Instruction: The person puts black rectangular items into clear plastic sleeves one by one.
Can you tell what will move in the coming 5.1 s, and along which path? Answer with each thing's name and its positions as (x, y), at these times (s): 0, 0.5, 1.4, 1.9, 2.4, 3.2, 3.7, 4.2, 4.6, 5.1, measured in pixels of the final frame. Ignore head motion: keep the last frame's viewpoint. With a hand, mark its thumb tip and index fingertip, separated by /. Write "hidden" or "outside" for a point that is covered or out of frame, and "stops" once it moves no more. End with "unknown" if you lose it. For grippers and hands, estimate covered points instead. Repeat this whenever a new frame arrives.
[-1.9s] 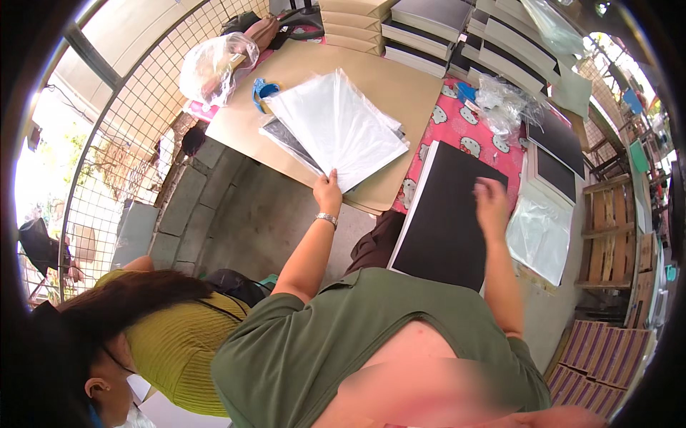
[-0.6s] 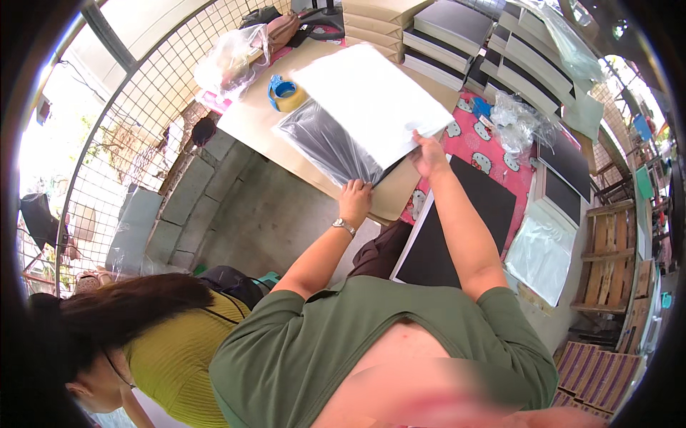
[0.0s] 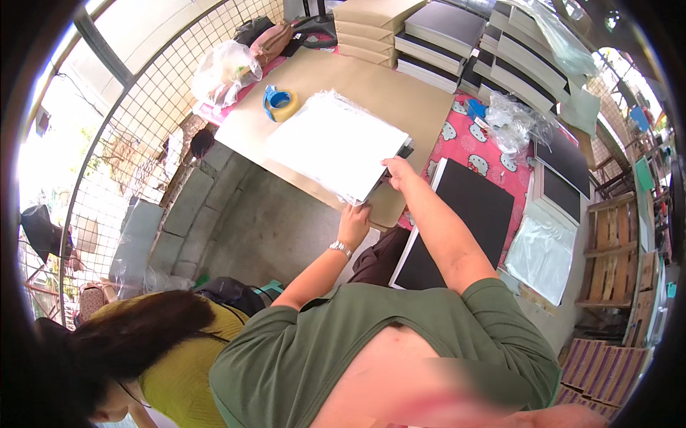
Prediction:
white sheet in clear sleeve: (338, 146) (357, 137) stops
clear plastic sleeve: (540, 251) (540, 251) (540, 251) (548, 259) (545, 264) (507, 294) (505, 288) (484, 260) (498, 247) (488, 217)
left hand: (367, 214)/(371, 207) (366, 198)/(346, 172) (385, 181)/(388, 171) (443, 190)/(446, 182) (494, 257)/(504, 242) (478, 237)/(475, 233) (433, 200)/(441, 211) (414, 161)/(429, 172) (410, 159)/(422, 159) (421, 170)/(432, 177)
right hand: (380, 160)/(380, 157) (513, 188)/(516, 182) (509, 276)/(513, 276) (531, 260)/(537, 260) (490, 249)/(494, 238) (527, 227)/(519, 228) (529, 282)/(518, 282) (508, 258)/(500, 258) (512, 257)/(505, 256) (520, 228)/(518, 216)

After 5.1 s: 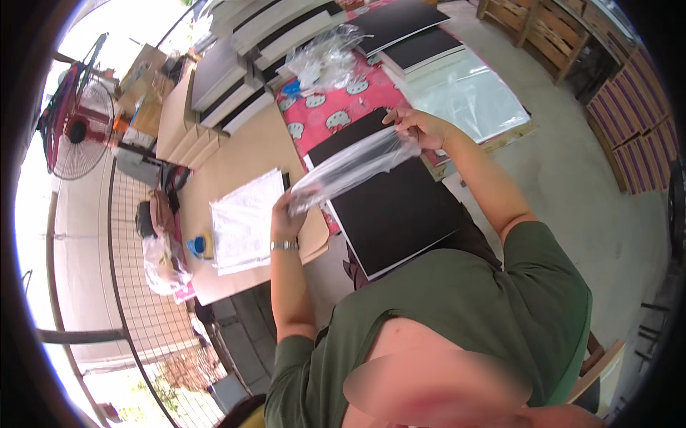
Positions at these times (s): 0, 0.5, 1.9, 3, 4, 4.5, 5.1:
black rectangular sheet: (386, 203) (386, 203) (344, 160) (326, 124) (390, 183) (286, 207) (246, 230)
clear plastic sleeve: (354, 166) (344, 132) (333, 142) (326, 123) (384, 185) (279, 211) (246, 230)
left hand: (291, 194)/(305, 186) (302, 151)/(304, 157) (243, 185)/(253, 183) (321, 222)/(324, 226) (328, 267)/(333, 270) (283, 258)/(282, 253) (275, 247)/(281, 244)
right hand: (399, 129)/(388, 122) (381, 105)/(380, 101) (404, 101)/(385, 96) (419, 158)/(418, 156) (449, 242)/(462, 244) (401, 242)/(408, 238) (443, 127)/(445, 124)

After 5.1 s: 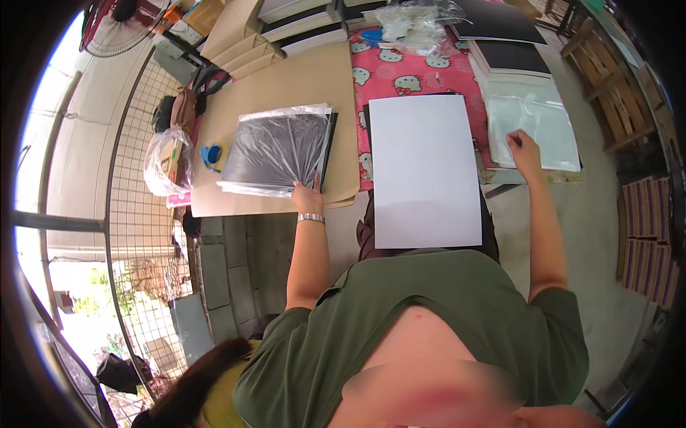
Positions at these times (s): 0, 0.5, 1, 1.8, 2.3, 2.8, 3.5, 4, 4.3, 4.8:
black rectangular sheet: (277, 152) (294, 148) stops
clear plastic sleeve: (277, 152) (294, 148) stops
clear plastic sleeve: (533, 131) (531, 127) (532, 128) (445, 172) (428, 184) (404, 213) (413, 190) (415, 195) (400, 148) (392, 98)
left hand: (295, 180)/(300, 179) (314, 184)/(288, 182) (327, 175)/(326, 167) (436, 171)/(435, 162) (396, 186)/(395, 167) (367, 167)/(376, 165) (328, 152)/(350, 137) (347, 157)/(364, 152) (315, 126)/(330, 115) (342, 100)/(343, 101)
right hand: (508, 139)/(510, 137) (497, 144)/(503, 143) (499, 140)/(502, 137) (453, 133)/(451, 135) (461, 149)/(463, 134) (414, 221)/(414, 223) (487, 202)/(483, 203) (492, 167)/(480, 170) (498, 142)/(485, 134) (439, 91)/(440, 83)

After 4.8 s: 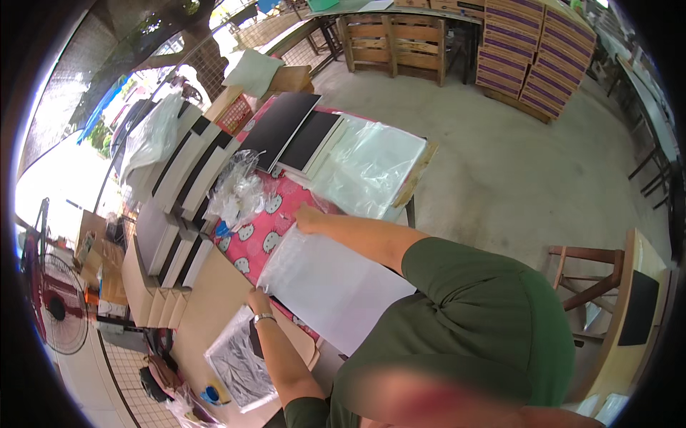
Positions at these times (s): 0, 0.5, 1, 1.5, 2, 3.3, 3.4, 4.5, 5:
white rectangular sheet: (332, 287) (332, 287) (318, 312) (340, 305) (331, 290) (328, 306) (325, 307) (240, 361) (259, 352)
clear plastic sleeve: (283, 257) (283, 252) (268, 303) (323, 306) (316, 287) (327, 307) (325, 307) (240, 362) (259, 353)
left hand: (258, 287)/(259, 287) (253, 282)/(258, 288) (235, 360)/(229, 349) (289, 361)/(288, 353) (328, 339)/(332, 338) (352, 386)/(349, 386) (355, 390)/(353, 389) (287, 366)/(287, 361) (290, 358)/(290, 360)
right hand: (300, 224)/(296, 217) (298, 217)/(302, 215) (292, 239)/(273, 239) (378, 241)/(360, 238) (398, 250)/(390, 248) (416, 299)/(411, 293) (417, 300)/(412, 294) (384, 149)/(384, 138) (369, 181)/(365, 179)

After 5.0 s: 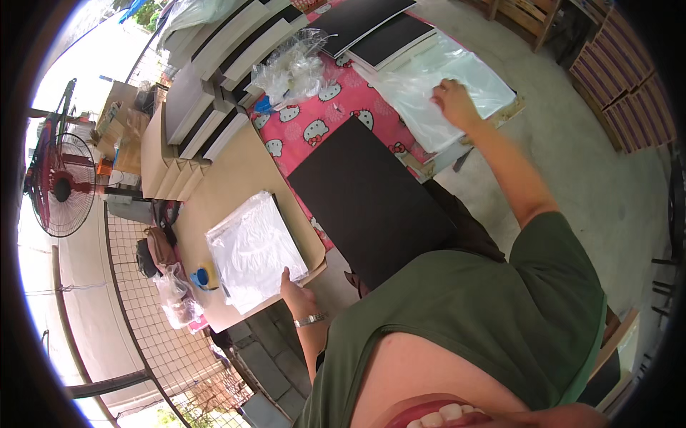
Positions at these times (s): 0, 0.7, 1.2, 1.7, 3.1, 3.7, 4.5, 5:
white rectangular sheet: (255, 253) (241, 267) stops
clear plastic sleeve: (255, 253) (241, 267) stops
clear plastic sleeve: (439, 96) (376, 227) (372, 229) (379, 224) (331, 239) (327, 178) (307, 156) (317, 154)
left hand: (288, 266)/(285, 267) (335, 225)/(321, 234) (333, 219)/(316, 205) (319, 235)/(324, 229) (260, 256)/(273, 253) (270, 219)/(281, 204) (249, 191)/(262, 178) (280, 177)/(286, 174)
right hand: (438, 102)/(435, 98) (349, 196)/(358, 195) (336, 195)/(344, 194) (340, 221)/(338, 222) (384, 214)/(381, 212) (360, 132)/(345, 128) (342, 98)/(326, 97) (352, 115)/(352, 110)

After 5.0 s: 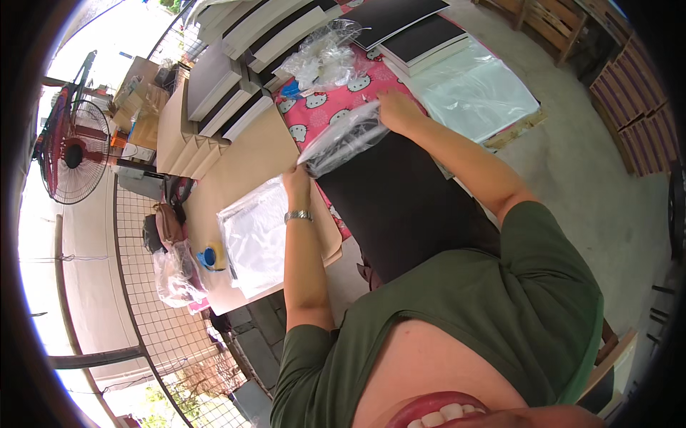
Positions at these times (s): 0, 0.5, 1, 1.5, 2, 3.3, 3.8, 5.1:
black rectangular sheet: (388, 195) (358, 205) (336, 183) (389, 247) (314, 183) (264, 257) stops
clear plastic sleeve: (343, 141) (316, 155) (330, 178) (388, 248) (314, 184) (264, 257) stops
clear plastic sleeve: (477, 94) (477, 94) (477, 94) (477, 94) (477, 94) (451, 111) (393, 235) (397, 225)
left hand: (302, 162)/(308, 159) (190, 237)/(199, 221) (273, 247)/(286, 241) (348, 263)/(347, 256) (351, 257)/(354, 256) (393, 223)/(370, 197) (368, 216)/(367, 224) (315, 265)/(316, 247)
right hand: (382, 107)/(382, 102) (415, 55)/(381, 60) (442, 164)/(431, 157) (457, 202)/(444, 183) (403, 198)/(403, 182) (424, 151)/(419, 148) (377, 199)/(382, 198) (405, 141)/(406, 157)

